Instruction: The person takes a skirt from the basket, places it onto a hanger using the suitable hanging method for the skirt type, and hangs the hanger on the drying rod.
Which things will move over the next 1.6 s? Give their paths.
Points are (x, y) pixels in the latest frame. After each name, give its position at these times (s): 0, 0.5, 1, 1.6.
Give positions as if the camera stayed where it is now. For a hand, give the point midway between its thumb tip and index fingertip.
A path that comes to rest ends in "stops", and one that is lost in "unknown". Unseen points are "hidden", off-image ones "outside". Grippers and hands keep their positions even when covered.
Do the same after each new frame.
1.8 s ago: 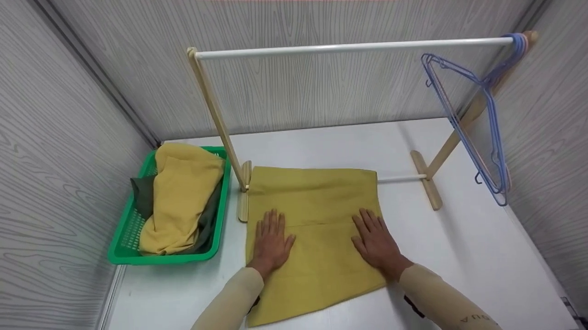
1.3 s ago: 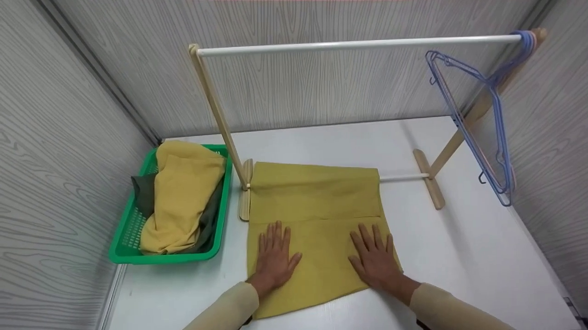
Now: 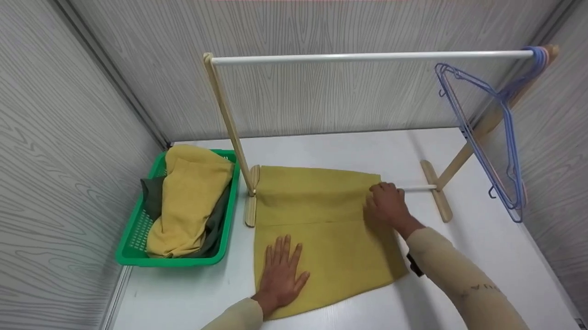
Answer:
left hand: (301, 252) (302, 253) (292, 210) (293, 179)
right hand: (365, 190) (366, 171) (363, 175) (373, 185)

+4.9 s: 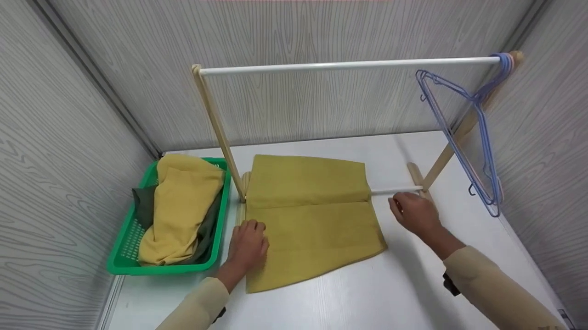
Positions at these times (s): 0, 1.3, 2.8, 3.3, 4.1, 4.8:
blue wire hanger: (463, 133) (457, 130) (435, 131) (431, 150) (402, 191) (394, 201)
left hand: (261, 228) (219, 217) (217, 225) (217, 225) (217, 222) (222, 219)
right hand: (389, 199) (484, 133) (460, 129) (446, 153) (410, 191) (399, 205)

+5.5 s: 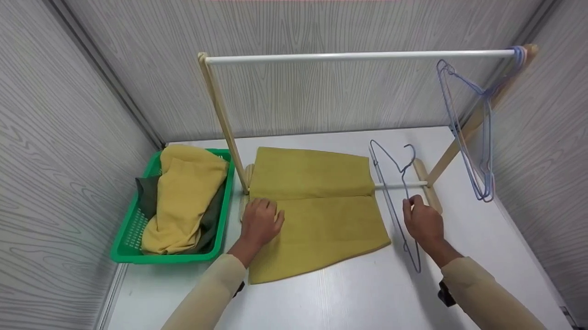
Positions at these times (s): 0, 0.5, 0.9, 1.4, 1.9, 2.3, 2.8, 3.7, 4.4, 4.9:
blue wire hanger: (397, 195) (394, 197) (394, 197) (395, 196) (401, 197) (396, 195) (391, 196) (378, 200) (375, 203) (374, 204)
left hand: (273, 207) (309, 216) (339, 235) (355, 245) (352, 244) (356, 244) (344, 214) (349, 211) (365, 243) (343, 221)
right hand: (404, 198) (400, 203) (399, 202) (400, 202) (408, 204) (403, 206) (393, 200) (377, 193) (370, 197) (371, 204)

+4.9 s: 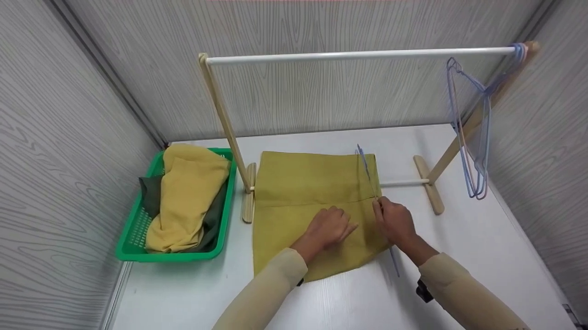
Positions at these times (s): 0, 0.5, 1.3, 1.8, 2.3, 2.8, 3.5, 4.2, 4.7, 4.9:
blue wire hanger: (375, 202) (370, 207) (360, 216) (359, 218) (358, 220) (358, 221) (348, 220) (332, 218) (324, 217) (324, 217)
left hand: (345, 219) (335, 191) (344, 196) (345, 198) (346, 199) (347, 200) (336, 196) (320, 194) (313, 193) (313, 193)
right hand: (372, 202) (366, 211) (357, 221) (359, 220) (376, 209) (372, 208) (373, 204) (380, 202) (386, 204) (386, 217)

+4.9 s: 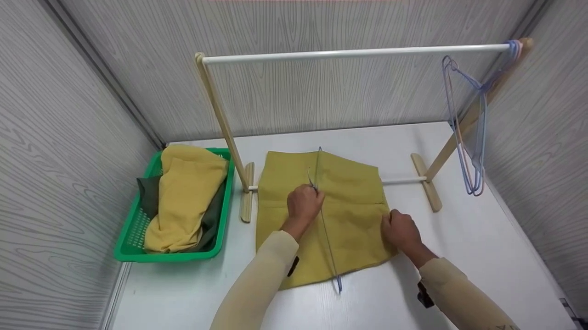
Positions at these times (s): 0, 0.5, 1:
left hand: (312, 191) (318, 188) (325, 182)
right hand: (384, 215) (359, 216) (328, 226)

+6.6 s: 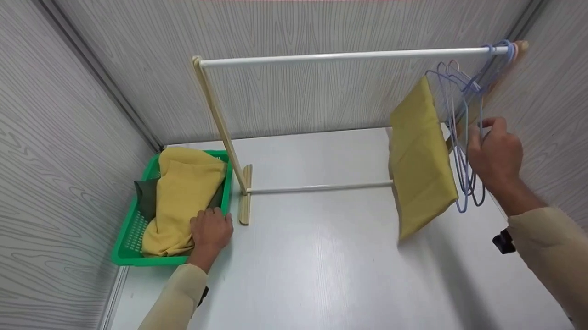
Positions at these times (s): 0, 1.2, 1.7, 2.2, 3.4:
blue wire hanger: (471, 128) (477, 131) (476, 126) (492, 149) (479, 131)
left hand: (220, 213) (220, 213) (220, 214) (220, 214) (183, 225)
right hand: (475, 122) (485, 131) (482, 122) (496, 140) (483, 136)

